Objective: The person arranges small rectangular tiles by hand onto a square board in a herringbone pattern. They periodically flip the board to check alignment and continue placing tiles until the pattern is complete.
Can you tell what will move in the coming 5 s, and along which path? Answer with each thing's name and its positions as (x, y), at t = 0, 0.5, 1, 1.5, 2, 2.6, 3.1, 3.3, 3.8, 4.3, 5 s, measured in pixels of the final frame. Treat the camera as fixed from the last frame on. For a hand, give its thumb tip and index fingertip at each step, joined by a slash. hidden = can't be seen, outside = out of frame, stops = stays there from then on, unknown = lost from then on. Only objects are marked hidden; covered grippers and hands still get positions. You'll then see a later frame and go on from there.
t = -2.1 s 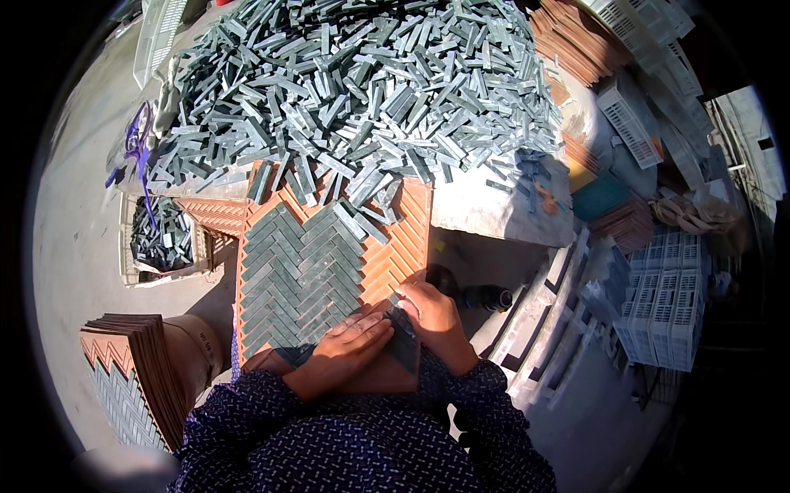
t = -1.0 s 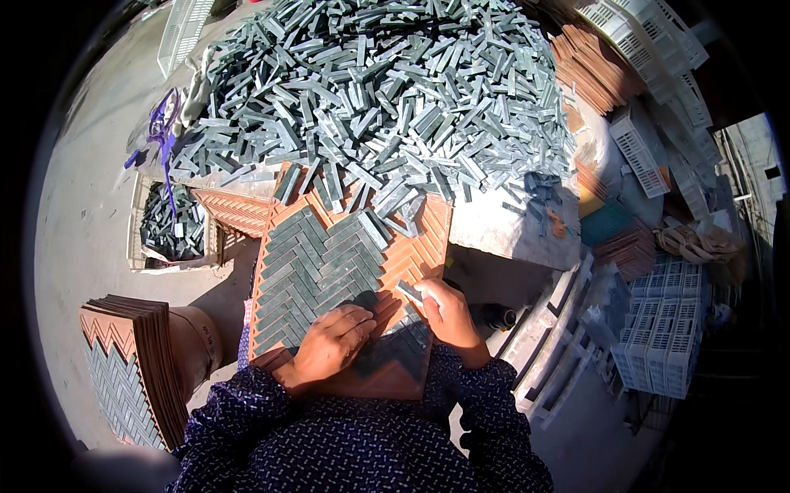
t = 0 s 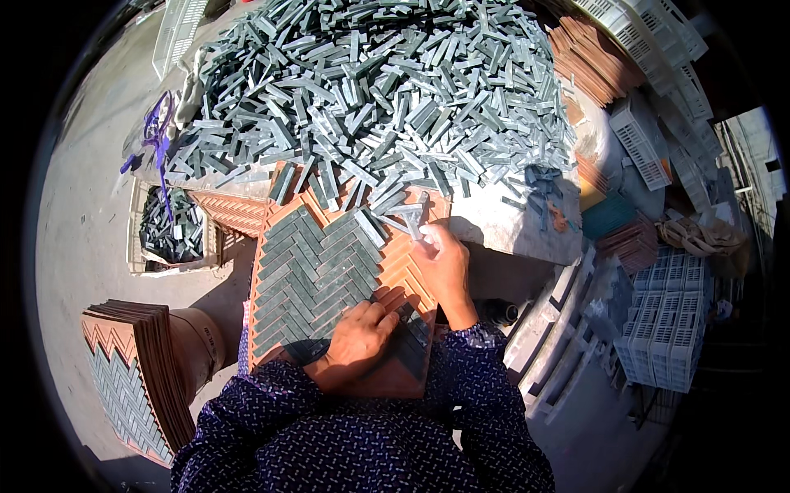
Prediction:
gray-green rectangular tile: (413, 228) (411, 300) (415, 307) (427, 295) hidden hidden hidden hidden hidden hidden hidden
gray-green rectangular tile: (405, 210) (405, 210) (405, 210) (405, 210) (410, 256) (399, 310) (395, 309) (394, 307) (396, 308) (396, 308) hidden
gray-green rectangular tile: (395, 224) (395, 224) (395, 224) (395, 224) (395, 224) (395, 224) (395, 224) (395, 224) (392, 242) (395, 298) (395, 296)
left hand: (387, 330)/(396, 312) (385, 334)/(396, 319) (389, 333)/(396, 320) (410, 340)/(420, 299) (381, 370)/(390, 334) (373, 358)/(383, 321) (374, 356)/(382, 319) (377, 354)/(379, 317) (374, 351)/(379, 317) (370, 349)/(378, 315) (385, 352)/(385, 307)
right hand: (417, 244)/(424, 230) (426, 313)/(428, 300) (431, 323)/(432, 312) (434, 286)/(434, 277) (430, 261)/(428, 250) (417, 309)/(412, 300) (402, 305)/(404, 300) (400, 301)/(403, 296) (407, 256)/(407, 241) (415, 294)/(410, 285) (399, 283)/(398, 270)

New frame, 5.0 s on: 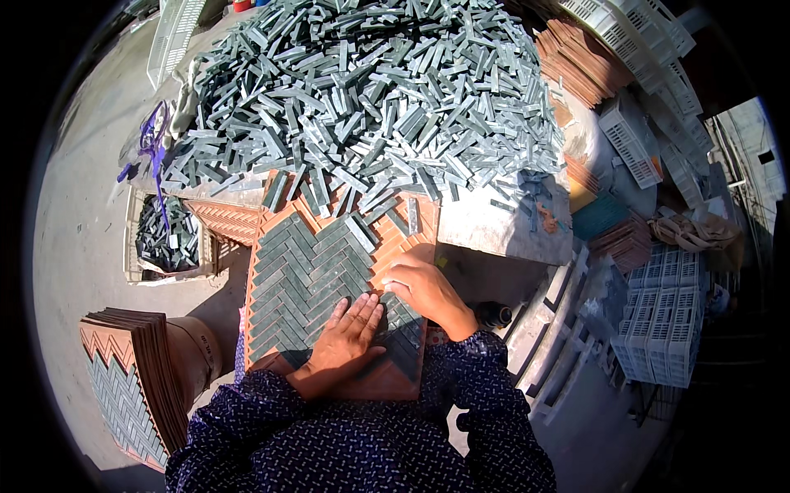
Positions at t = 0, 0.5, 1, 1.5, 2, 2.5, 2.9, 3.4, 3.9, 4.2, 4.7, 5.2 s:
gray-green rectangular tile: (397, 223) (397, 226) (390, 278) (391, 280) hidden hidden hidden hidden hidden hidden hidden hidden
gray-green rectangular tile: (413, 217) (413, 217) (413, 217) (419, 217) (414, 248) (393, 267) (387, 270) (385, 271) (387, 272) hidden hidden hidden
gray-green rectangular tile: hidden (379, 214) (379, 214) (379, 214) (379, 214) (379, 214) (379, 214) (379, 214) (379, 214) (378, 214) (380, 257) (376, 256)
left hand: (379, 353)/(379, 307) (388, 348)/(383, 295) (378, 356)/(373, 301) (391, 346)/(380, 290) (391, 337)/(390, 285) (385, 350)/(386, 303) unknown
right hand: (392, 283)/(391, 270) (402, 239)/(407, 223) (406, 277)/(399, 267) (422, 246)/(426, 232) (429, 254)/(425, 241) (410, 266)/(405, 254) (410, 264)/(402, 256) (399, 259)/(397, 254) (404, 250)/(400, 236) (399, 221)/(392, 203) (402, 253)/(394, 241) (376, 243)/(382, 225)

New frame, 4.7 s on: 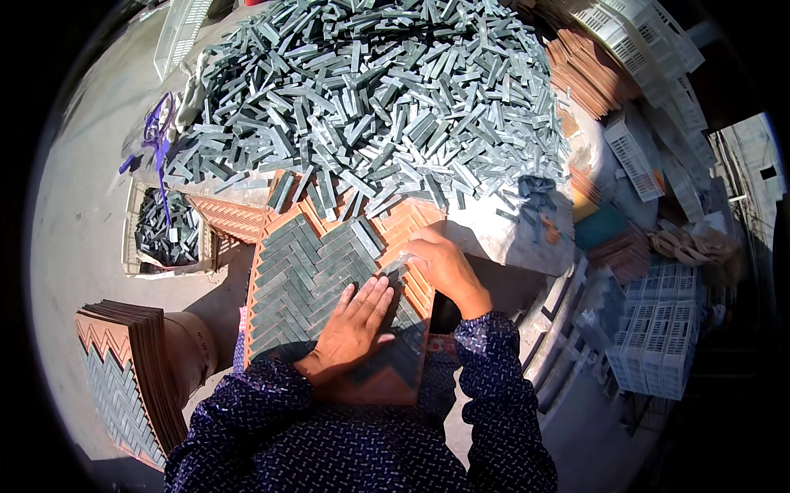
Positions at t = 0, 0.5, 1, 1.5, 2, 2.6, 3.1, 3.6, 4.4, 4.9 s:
gray-green rectangular tile: (365, 239) (365, 239) (403, 248) (399, 244) hidden hidden hidden hidden hidden hidden
gray-green rectangular tile: hidden hidden (382, 208) (382, 208) (382, 208) (382, 208) (397, 220) hidden hidden hidden
gray-green rectangular tile: hidden hidden hidden hidden hidden hidden hidden (419, 223) (443, 325) hidden
right hand: (415, 261)/(408, 249) (390, 250)/(398, 232) (423, 244)/(421, 237) (402, 241)/(403, 234) (398, 239)/(402, 227) (412, 243)/(402, 228) (415, 230)/(407, 215) (433, 238)/(436, 225) (437, 327)/(442, 316) (450, 285)/(451, 273)

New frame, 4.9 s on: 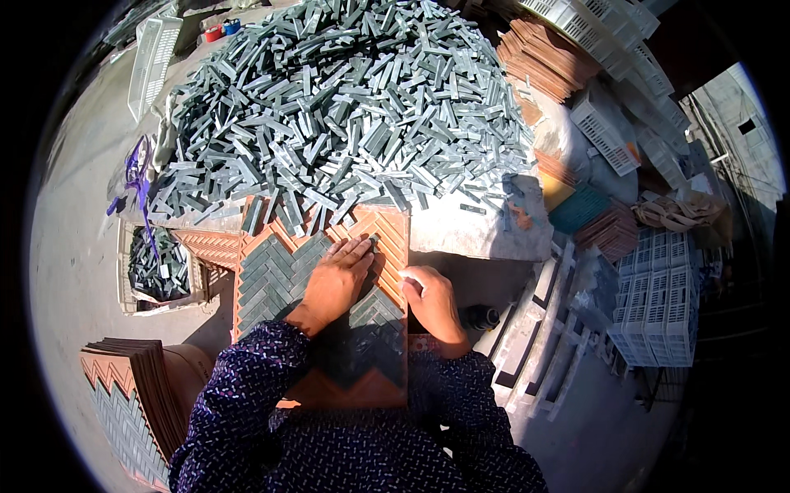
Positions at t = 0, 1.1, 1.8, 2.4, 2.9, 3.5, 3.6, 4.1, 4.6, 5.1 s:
gray-green rectangular tile: hidden hidden (394, 209) (395, 287) hidden hidden hidden hidden hidden hidden
gray-green rectangular tile: hidden hidden hidden (365, 208) (363, 209) (381, 270) (382, 272) hidden hidden hidden
gray-green rectangular tile: hidden hidden hidden hidden hidden hidden hidden (379, 192) (377, 258) (386, 259)
left hand: (364, 271)/(371, 255) (379, 336)/(373, 285) unknown
right hand: (405, 284)/(404, 273) (390, 294)/(391, 283) (401, 219)/(403, 207) (394, 291)/(396, 282) (366, 218)/(368, 201) (389, 274)/(388, 268) (387, 274)/(387, 268) (387, 198)/(388, 184) (380, 266)/(382, 254) (383, 267)/(385, 258)

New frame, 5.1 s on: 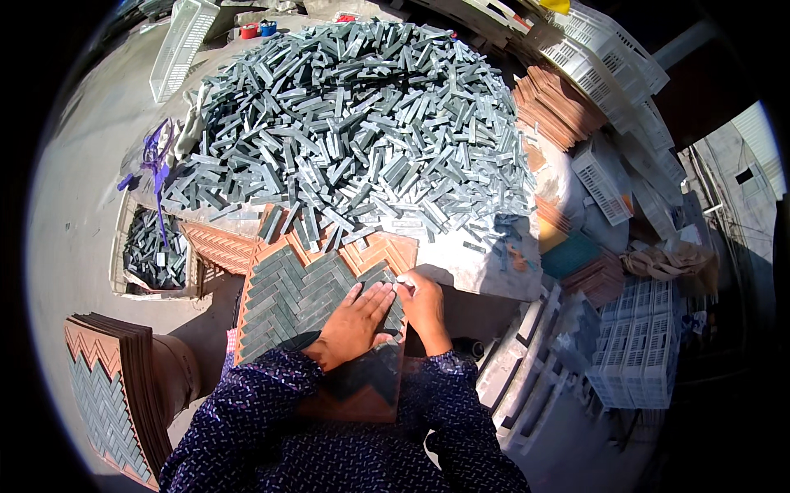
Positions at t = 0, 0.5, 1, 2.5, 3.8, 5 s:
gray-green rectangular tile: hidden hidden (439, 214) (398, 250) hidden hidden
left hand: (391, 338)/(391, 293) (398, 314)/(397, 273) (404, 305)/(405, 261) (399, 314)/(402, 271) (383, 332)/(382, 286) (361, 310)/(353, 268)
right hand: (399, 286)/(402, 279) (403, 280)/(404, 275) (435, 224)/(442, 216) (411, 257)/(407, 247) (392, 258)/(385, 243) (373, 254)/(370, 242)

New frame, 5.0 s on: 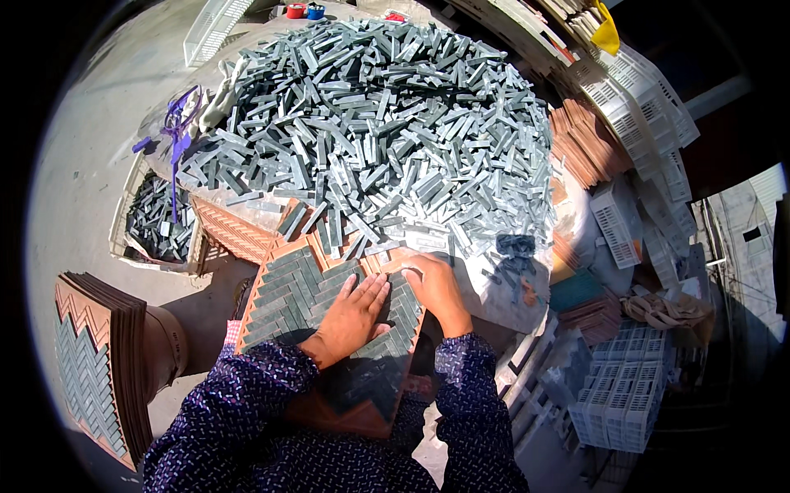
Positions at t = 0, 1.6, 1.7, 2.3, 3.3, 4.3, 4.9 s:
gray-green rectangular tile: hidden (368, 226) (368, 227) (356, 261) hidden hidden hidden
gray-green rectangular tile: hidden hidden hidden hidden hidden (304, 229) (294, 241)
left hand: (386, 330)/(385, 286) (330, 330)/(332, 289) (330, 329)/(331, 288) (324, 327)/(324, 287) (322, 330)/(322, 289) (317, 338)/(311, 292) (262, 348)/(258, 306)
right hand: (408, 275)/(407, 262) (364, 234)/(364, 218) (364, 234)/(366, 220) (357, 263)/(357, 251) (336, 275)/(332, 257) (289, 252)/(308, 228) (300, 246)/(306, 235)

